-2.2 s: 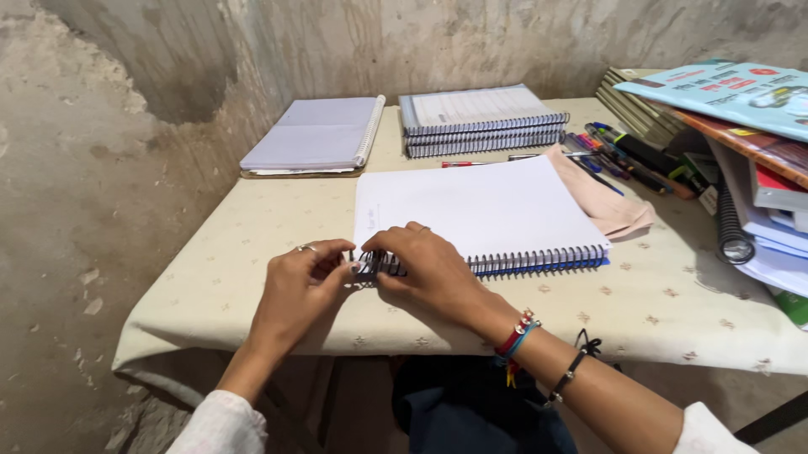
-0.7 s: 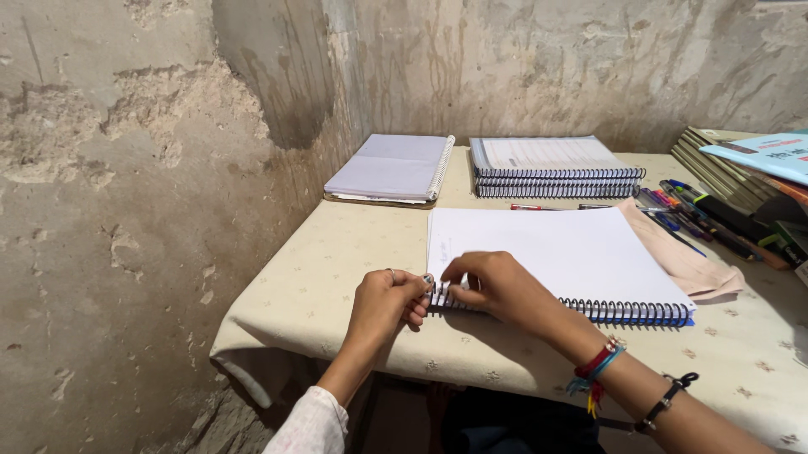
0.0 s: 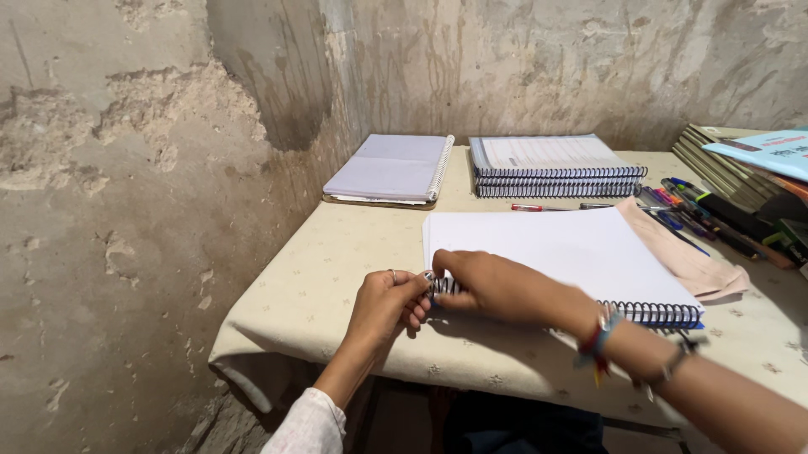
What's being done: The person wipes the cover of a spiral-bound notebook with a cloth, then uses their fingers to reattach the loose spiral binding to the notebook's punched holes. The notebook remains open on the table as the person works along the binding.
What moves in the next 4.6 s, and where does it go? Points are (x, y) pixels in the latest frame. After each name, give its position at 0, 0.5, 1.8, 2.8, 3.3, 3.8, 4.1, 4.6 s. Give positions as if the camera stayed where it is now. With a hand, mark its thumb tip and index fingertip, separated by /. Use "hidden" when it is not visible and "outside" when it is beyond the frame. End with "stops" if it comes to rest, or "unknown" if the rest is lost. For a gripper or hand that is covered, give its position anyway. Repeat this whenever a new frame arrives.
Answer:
left hand: (425, 276)/(428, 295) (429, 279)/(434, 294) (421, 280)/(424, 303) (420, 281)/(426, 305) (428, 296)/(433, 303) (421, 289)/(431, 306) (422, 288)/(437, 282) (436, 307)/(442, 282)
right hand: (439, 302)/(441, 279) (450, 296)/(459, 291) (453, 300)/(435, 290) (438, 301)/(442, 296) (452, 318)/(446, 299) (449, 311)/(444, 308) (445, 298)/(442, 288) (450, 290)/(453, 282)

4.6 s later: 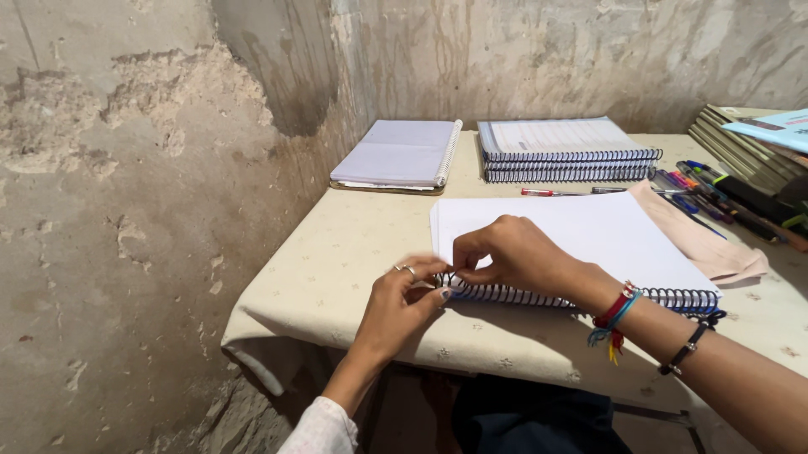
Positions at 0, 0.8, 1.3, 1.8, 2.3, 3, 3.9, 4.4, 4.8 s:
left hand: (446, 293)/(451, 269) (447, 284)/(445, 294) (457, 287)/(451, 284) (460, 290)/(453, 295) (457, 283)/(452, 285) (461, 293)/(456, 298) (467, 298)/(464, 300) (465, 294)/(464, 297) (475, 301)/(469, 297)
right hand: (460, 277)/(463, 269) (474, 293)/(463, 282) (468, 276)/(472, 265) (472, 287)/(469, 277) (476, 293)/(458, 287) (493, 291)/(483, 280) (480, 285)/(473, 276) (497, 302)/(495, 296) (488, 293)/(488, 284)

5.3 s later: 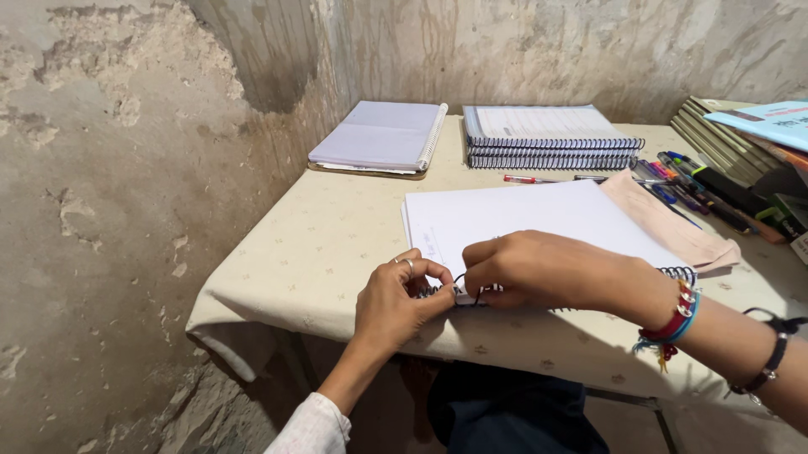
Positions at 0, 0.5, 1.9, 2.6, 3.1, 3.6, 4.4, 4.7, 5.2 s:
left hand: (453, 293)/(448, 291) (464, 297)/(449, 276) (450, 277)/(442, 278) (450, 284)/(443, 279) (449, 282)/(442, 286) (453, 280)/(444, 281) (456, 277)/(446, 280) (448, 264)/(443, 276) (461, 279)/(452, 280)
right hand: (488, 305)/(482, 300) (472, 267)/(474, 271) (462, 266)/(457, 258) (466, 263)/(463, 257) (465, 276)/(460, 266) (474, 268)/(466, 259) (481, 293)/(470, 281) (480, 280)/(475, 270) (474, 269)/(470, 259)

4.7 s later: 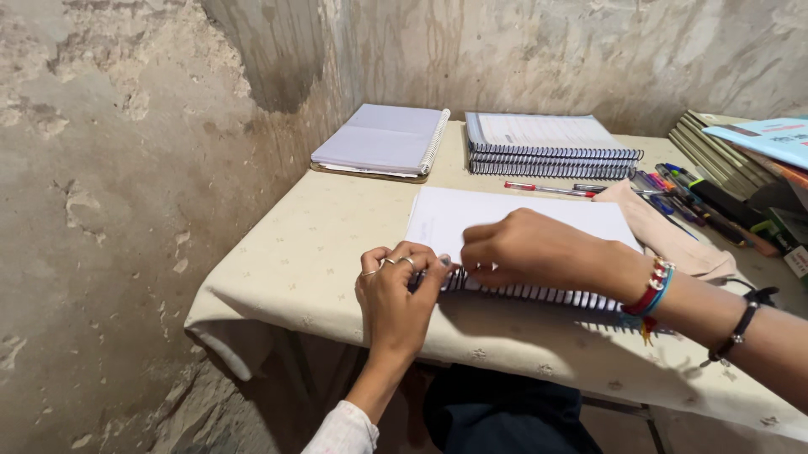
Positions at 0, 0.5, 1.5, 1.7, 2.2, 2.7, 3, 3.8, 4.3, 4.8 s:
left hand: (449, 264)/(443, 276) (461, 279)/(451, 280) (459, 276)/(450, 281) (457, 280)/(449, 284) (466, 278)/(454, 276) (463, 280)/(451, 281) (464, 278)/(451, 278) (467, 278)/(458, 279) (464, 278)/(458, 272) (480, 275)/(474, 268)
right hand: (479, 281)/(474, 271) (473, 271)/(469, 260) (474, 273)/(468, 262) (488, 296)/(474, 286) (476, 272)/(474, 261) (484, 292)/(481, 285) (489, 292)/(478, 284) (496, 290)/(488, 282) (491, 289)/(482, 280) (488, 265)/(489, 259)

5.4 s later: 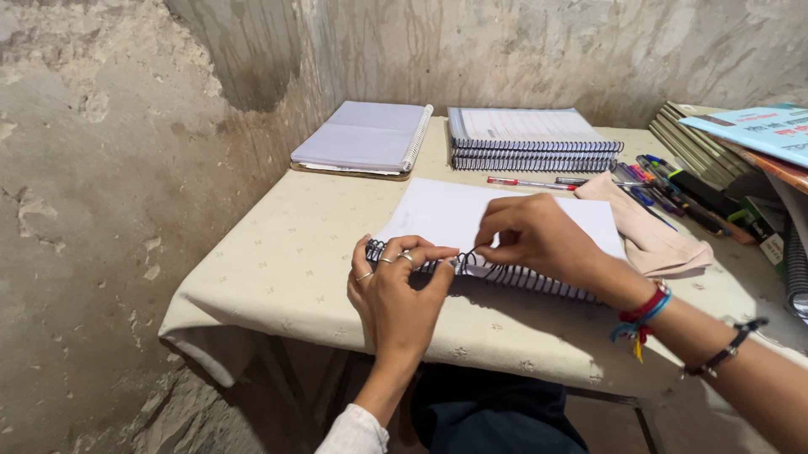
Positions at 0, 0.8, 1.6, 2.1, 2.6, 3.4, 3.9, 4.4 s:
open spiral notebook with white pages: (501, 237) (501, 243) (502, 242) (496, 241) (498, 241) (489, 237) stops
left hand: (451, 268)/(451, 259) (454, 278)/(445, 274) (456, 278)/(451, 277) (457, 274)/(447, 270) (462, 274)/(456, 272) (457, 268)/(460, 272) (464, 262)/(459, 265) (466, 273)/(469, 263)
right hand: (477, 261)/(474, 250) (475, 287)/(465, 272) (472, 277)/(472, 265) (478, 273)/(481, 264) (481, 270)/(478, 261) (484, 276)/(481, 268) (477, 275)/(473, 265) (484, 273)/(481, 272)

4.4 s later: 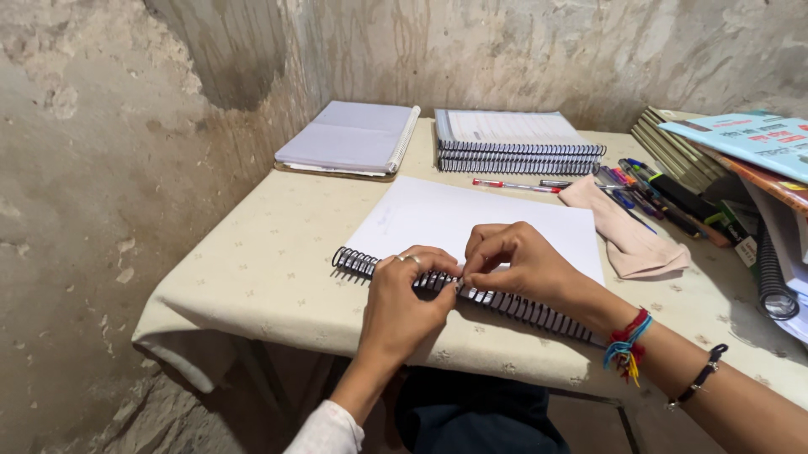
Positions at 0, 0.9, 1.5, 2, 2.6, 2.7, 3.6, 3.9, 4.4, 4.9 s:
left hand: (453, 285)/(456, 275) (450, 304)/(448, 308) (440, 281)/(435, 284) (435, 268)/(436, 269) (456, 287)/(451, 281) (454, 286)/(453, 277) (437, 288)/(436, 291) (445, 281)/(443, 268) (440, 285)/(449, 273) (447, 293)/(448, 288)
right hand: (471, 284)/(468, 283) (466, 262)/(449, 257) (473, 306)/(464, 298) (470, 273)/(471, 277) (464, 268)/(465, 273) (465, 268)/(467, 272) (464, 297)/(464, 297) (458, 274)/(463, 281) (465, 272)/(469, 277) (465, 278)/(460, 286)

